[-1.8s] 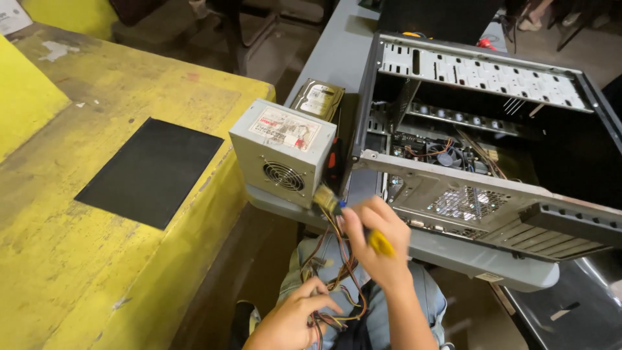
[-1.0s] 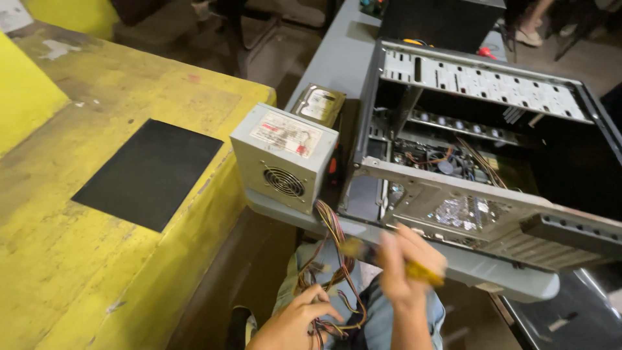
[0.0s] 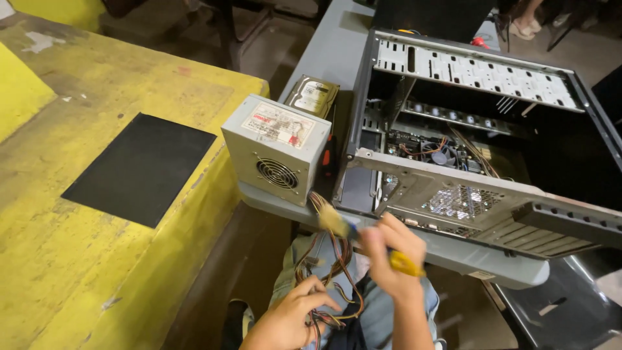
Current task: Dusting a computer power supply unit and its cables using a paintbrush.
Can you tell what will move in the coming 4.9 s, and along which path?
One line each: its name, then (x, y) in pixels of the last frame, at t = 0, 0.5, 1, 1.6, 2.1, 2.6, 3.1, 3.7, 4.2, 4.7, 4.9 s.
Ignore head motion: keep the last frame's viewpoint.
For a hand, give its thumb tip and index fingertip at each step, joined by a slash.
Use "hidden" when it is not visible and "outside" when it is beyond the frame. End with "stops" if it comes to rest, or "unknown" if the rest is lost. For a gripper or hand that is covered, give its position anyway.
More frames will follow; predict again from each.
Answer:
yellow-handled paintbrush: (363, 239) (370, 255) (382, 308) (411, 304) (357, 346) (394, 343) (388, 340) outside (426, 326) (420, 319) (411, 347)
bundle of multicolored power supply cables: (332, 265) (330, 264) (333, 261) (338, 266) (347, 266) (354, 267) (354, 265) stops
left hand: (321, 325)/(333, 314) (328, 325)/(335, 314) (337, 327)/(337, 311) (304, 295)/(309, 296) (329, 293)/(337, 306) (358, 332)/(353, 283) (351, 329)/(355, 292) (352, 320)/(351, 290) (354, 320)/(354, 287) (352, 321)/(356, 294) (348, 319)/(351, 288)
right hand: (372, 236)/(369, 252) (372, 260)/(372, 263) (363, 301)/(363, 304) (380, 292)/(382, 281) (323, 348)/(335, 312) (354, 322)/(354, 318) (358, 331)/(352, 319) outside (460, 349)/outside (455, 316)/(439, 343) (478, 333)/outside

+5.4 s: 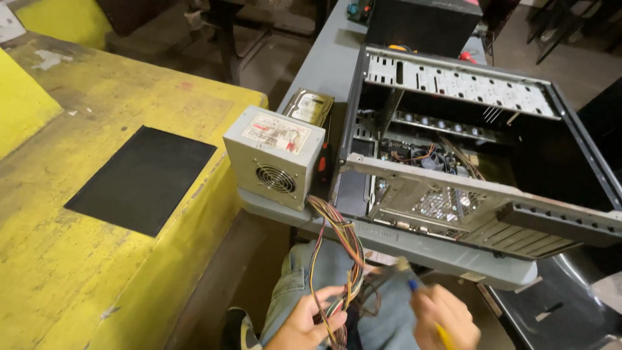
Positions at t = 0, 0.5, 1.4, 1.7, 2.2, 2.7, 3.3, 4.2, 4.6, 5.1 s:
yellow-handled paintbrush: (423, 299) (411, 328) (413, 333) (403, 308) (407, 319) (407, 342) outside (435, 335) outside (440, 323)
bundle of multicolored power supply cables: (348, 262) (350, 262) (351, 266) (349, 259) (349, 262) (350, 263) (349, 264) (365, 262) stops
left hand: (341, 320)/(346, 293) (344, 318)/(347, 289) (342, 321)/(352, 298) (341, 315)/(351, 289) (340, 323)/(350, 296) (341, 320)/(349, 292) (335, 310)/(338, 296) (334, 306)/(354, 275) (351, 341)/(361, 290) (348, 349)/(358, 298)
right hand: (429, 312)/(423, 324) (448, 315)/(435, 334) (446, 321)/(431, 340) (428, 302)/(425, 326) (433, 321)/(426, 337) (376, 341)/(383, 335) (372, 342)/(378, 343) (412, 331)/(408, 323) outside (457, 320)/(445, 337)

